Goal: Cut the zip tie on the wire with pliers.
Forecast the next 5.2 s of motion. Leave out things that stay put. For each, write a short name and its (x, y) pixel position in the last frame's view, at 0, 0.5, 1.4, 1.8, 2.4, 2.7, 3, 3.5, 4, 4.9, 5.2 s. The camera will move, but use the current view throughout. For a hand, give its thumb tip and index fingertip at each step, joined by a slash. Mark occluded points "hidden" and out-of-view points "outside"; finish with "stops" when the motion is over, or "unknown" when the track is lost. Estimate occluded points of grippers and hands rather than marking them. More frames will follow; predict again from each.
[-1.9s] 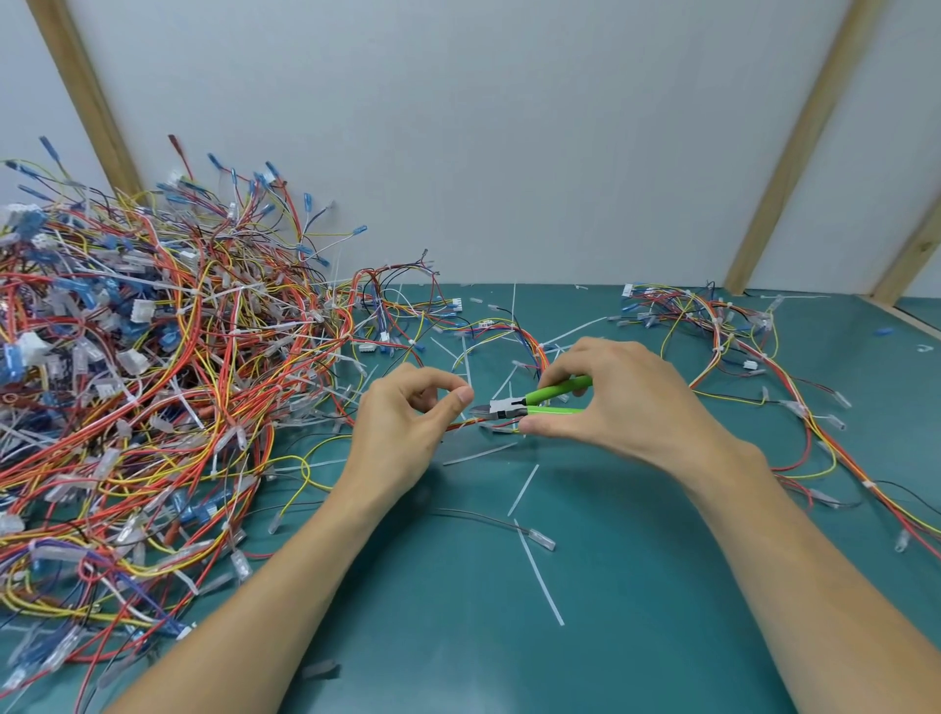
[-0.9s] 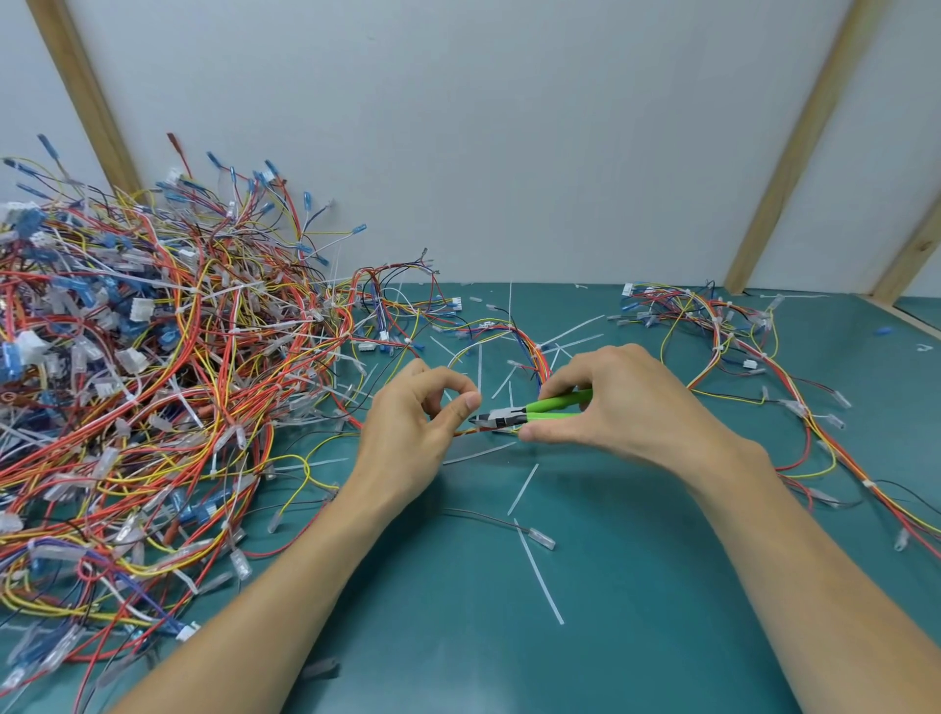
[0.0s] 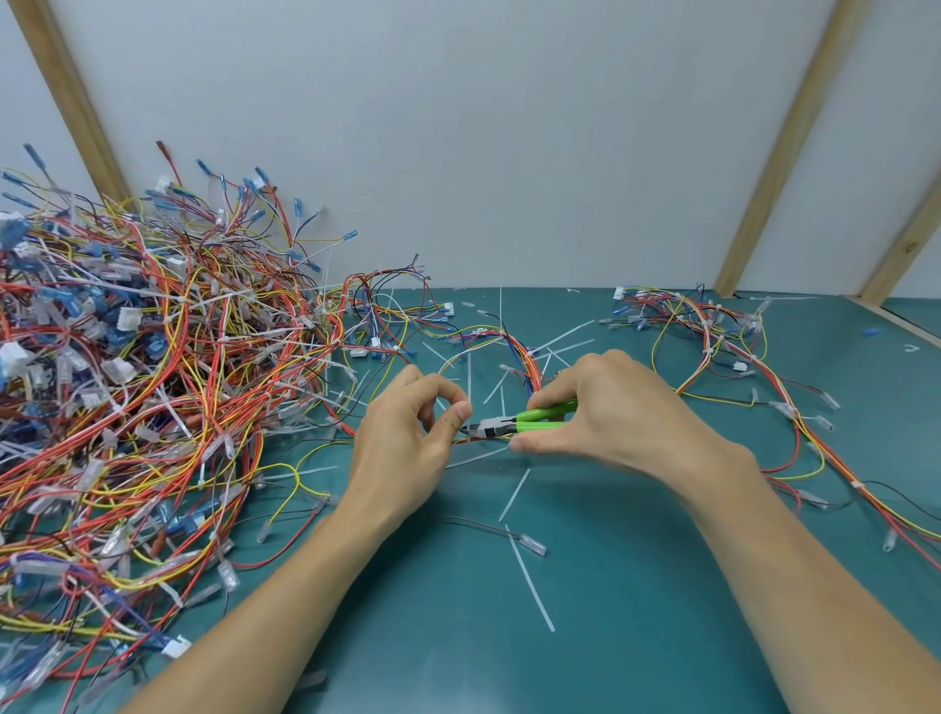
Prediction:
green-handled cutting pliers: (528, 421) (528, 421) (537, 369) (581, 348) (564, 351) (526, 362) (546, 337) (537, 348) (530, 346) (571, 319) (550, 362)
multicolored wire harness: (470, 439) (471, 439) (476, 440) (480, 439) (503, 417) (477, 408) (499, 390) (469, 366) (473, 380) (496, 409) (477, 401)
left hand: (466, 401)/(465, 408) (465, 401)/(465, 407) (422, 373)/(424, 384) (434, 388)/(429, 387) (497, 429)/(504, 387) (494, 405)/(483, 388) (482, 391)/(497, 389) (435, 368)/(445, 390) (444, 363)/(463, 395) (483, 400)/(482, 409) (448, 375)/(452, 384)
right hand: (508, 437)/(525, 421) (508, 437)/(523, 418) (516, 372)/(548, 384) (585, 309)/(563, 359) (551, 390)/(542, 370) (512, 407)/(501, 385) (527, 385)/(523, 362) (506, 352)/(531, 362) (503, 367)/(520, 353) (544, 321)/(574, 316) (526, 373)/(558, 364)

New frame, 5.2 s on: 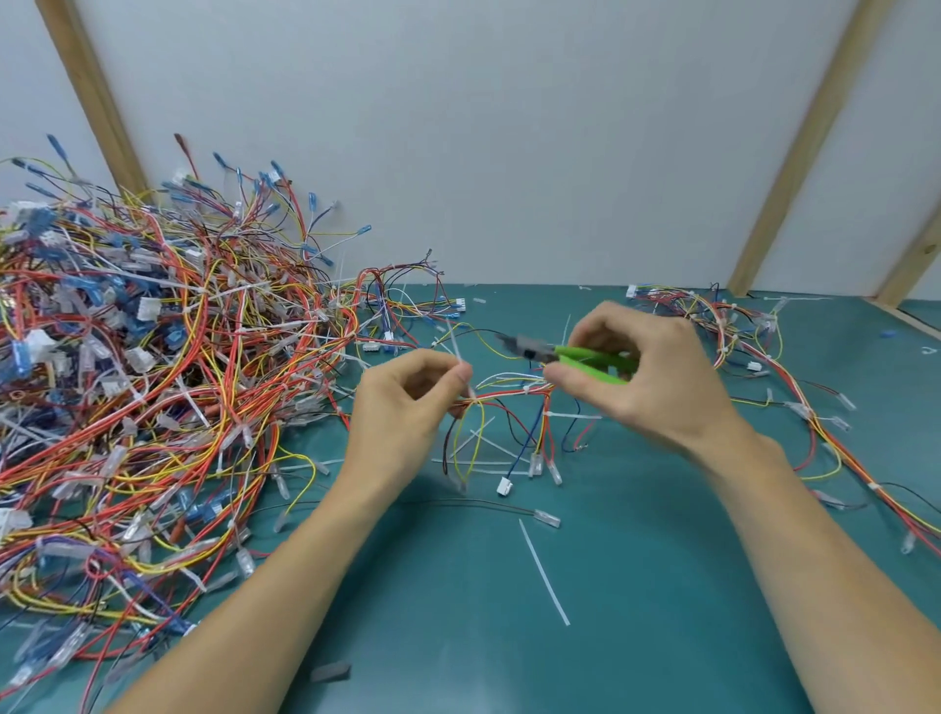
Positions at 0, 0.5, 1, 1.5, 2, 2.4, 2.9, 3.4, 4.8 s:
green-handled cutting pliers: (568, 358) (549, 393) (547, 392) (549, 394) (543, 394) (549, 401) (554, 408) (554, 407) (578, 333)
multicolored wire harness: (493, 396) (486, 416) (484, 415) (487, 416) (486, 418) (489, 423) (495, 434) (496, 432) (520, 404)
left hand: (465, 370)/(468, 379) (476, 375)/(473, 381) (479, 374)/(479, 372) (483, 376)/(481, 373) (485, 376)/(483, 374) (488, 381)/(486, 381) (496, 390)/(493, 391) (494, 389)/(490, 393) (498, 400)/(508, 401)
right hand: (545, 368)/(576, 360) (534, 411)/(555, 387) (533, 411)/(553, 389) (532, 409)/(554, 390) (529, 410)/(547, 390) (536, 423)/(554, 398) (538, 435)/(557, 407) (539, 431)/(560, 402) (570, 308)/(563, 344)

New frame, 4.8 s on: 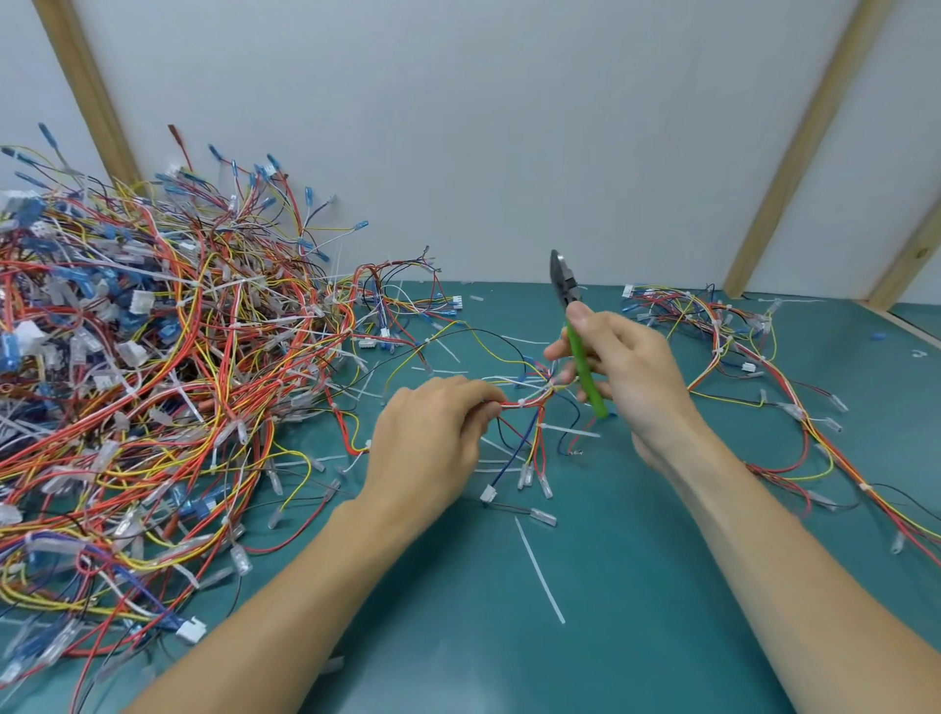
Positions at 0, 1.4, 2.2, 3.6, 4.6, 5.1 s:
green-handled cutting pliers: (576, 331) (522, 367) (551, 383) (544, 394) (552, 408) (551, 393)
multicolored wire harness: (518, 402) (501, 413) (495, 404) (497, 418) (504, 428) (501, 417)
left hand: (495, 398)/(505, 398) (496, 386)/(489, 387) (467, 372)/(463, 398) (483, 380)/(486, 386) (492, 391)/(490, 400) (452, 355)/(457, 368)
right hand: (568, 306)/(560, 343) (498, 389)/(524, 375) (531, 400)/(559, 385) (525, 419)/(542, 390) (533, 436)/(564, 411) (534, 414)/(566, 394)

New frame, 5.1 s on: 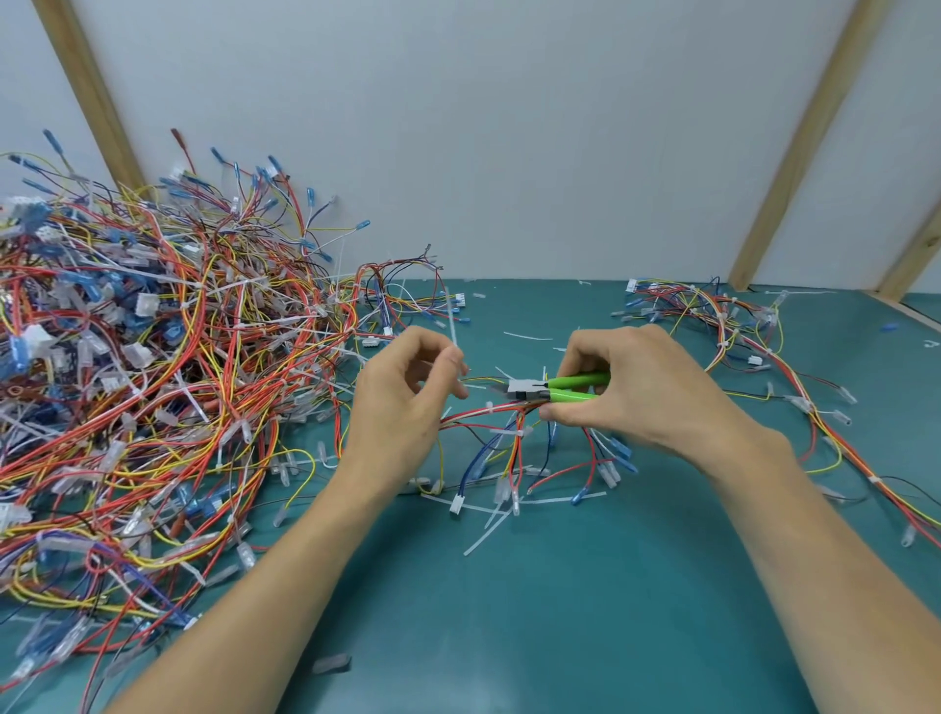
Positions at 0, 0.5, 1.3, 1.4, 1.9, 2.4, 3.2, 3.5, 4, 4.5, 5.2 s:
green-handled cutting pliers: (553, 389) (559, 353) (577, 358) (578, 361) (551, 391) (548, 384) (549, 363) (557, 382) (547, 385) (545, 388) (543, 403)
multicolored wire harness: (503, 414) (506, 405) (525, 387) (525, 385) (511, 415) (494, 410) (501, 410) (505, 410) (507, 416) (506, 417) (508, 428)
left hand: (454, 352)/(458, 364) (444, 368)/(451, 369) (515, 384)/(492, 384) (518, 393)/(495, 371) (468, 358)/(465, 352) (486, 397)/(464, 404) (482, 389)/(478, 404) (478, 384)/(476, 395) (478, 381)/(476, 388) (482, 381)/(481, 384) (486, 387)/(484, 393)
right hand: (536, 410)/(568, 389) (562, 382)/(559, 366) (532, 376)/(552, 368) (531, 384)/(553, 374) (506, 405)/(529, 395) (511, 380)/(528, 392) (538, 365)/(539, 370) (543, 404)/(550, 383) (535, 410)/(536, 372) (534, 412)/(531, 371) (533, 425)/(528, 392)

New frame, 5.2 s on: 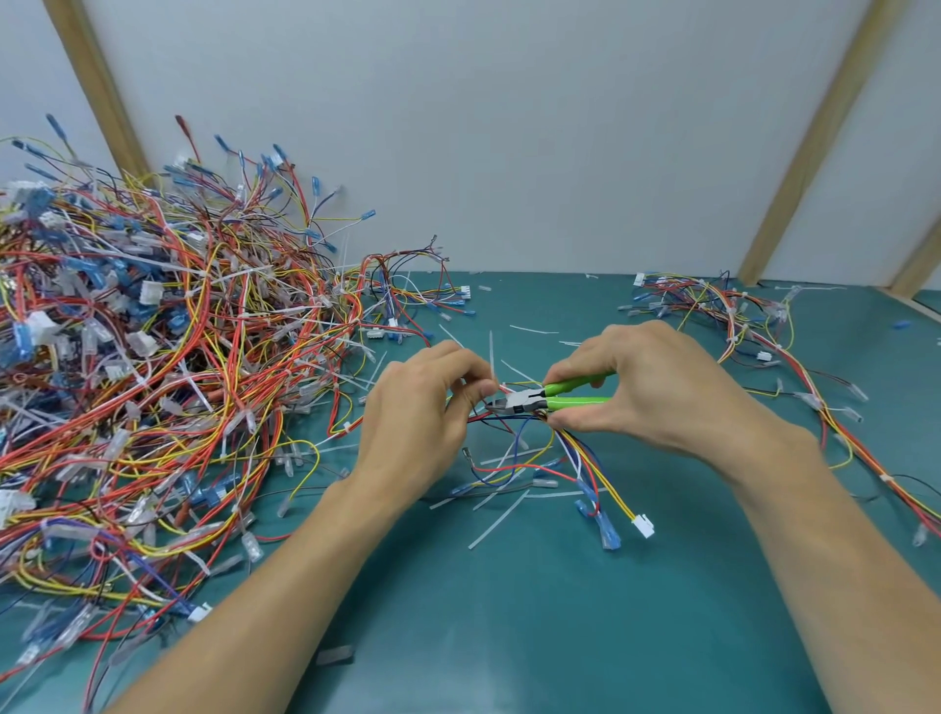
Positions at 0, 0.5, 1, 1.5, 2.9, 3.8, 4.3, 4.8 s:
green-handled cutting pliers: (550, 396) (548, 394) (550, 398) (572, 331) (589, 319) (558, 331) (565, 314) (550, 336)
multicolored wire harness: (515, 421) (516, 419) (516, 420) (516, 399) (502, 371) (511, 398) (514, 375) (505, 405)
left hand: (492, 380)/(491, 386) (491, 377)/(489, 385) (485, 373)/(485, 379) (444, 334)/(445, 337) (485, 362)/(489, 354) (526, 387)/(506, 381) (493, 374)/(498, 372) (508, 393)/(501, 399)
right hand: (540, 418)/(536, 385) (540, 412)/(534, 384) (543, 409)/(539, 387) (557, 331)/(568, 342) (567, 353)/(573, 335) (533, 360)/(542, 346) (531, 351)/(547, 335) (521, 358)/(534, 351)

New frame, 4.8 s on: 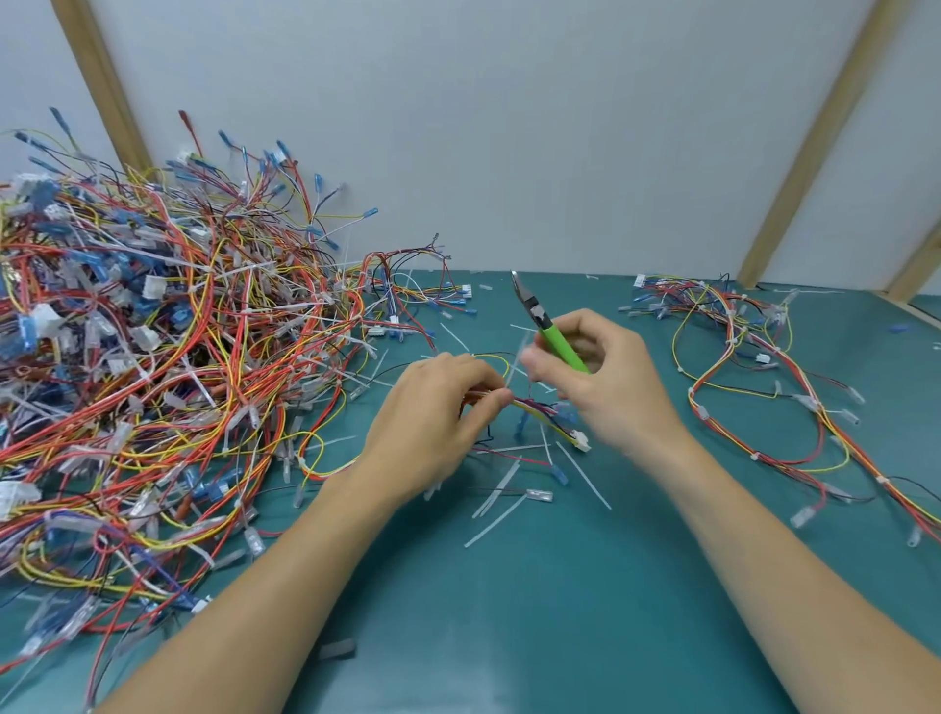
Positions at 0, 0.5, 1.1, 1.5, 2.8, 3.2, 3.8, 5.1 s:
green-handled cutting pliers: (553, 336) (562, 378) (558, 387) (556, 390) (595, 350) (598, 348) (558, 413) (574, 444)
multicolored wire harness: (507, 403) (485, 388) (487, 395) (489, 399) (474, 368) (458, 350) (422, 352) (529, 392)
left hand: (510, 392)/(503, 397) (493, 387)/(480, 394) (501, 396)/(487, 397) (504, 402)/(489, 399) (483, 366)/(483, 368) (452, 343)/(460, 351) (416, 328)/(426, 325) (453, 345)/(453, 327)
right hand: (523, 357)/(537, 350) (544, 395)/(561, 388) (544, 408)/(551, 388) (545, 409)/(550, 397) (567, 344)/(572, 359) (561, 369)/(574, 353) (539, 417)/(574, 417) (566, 324)/(557, 335)

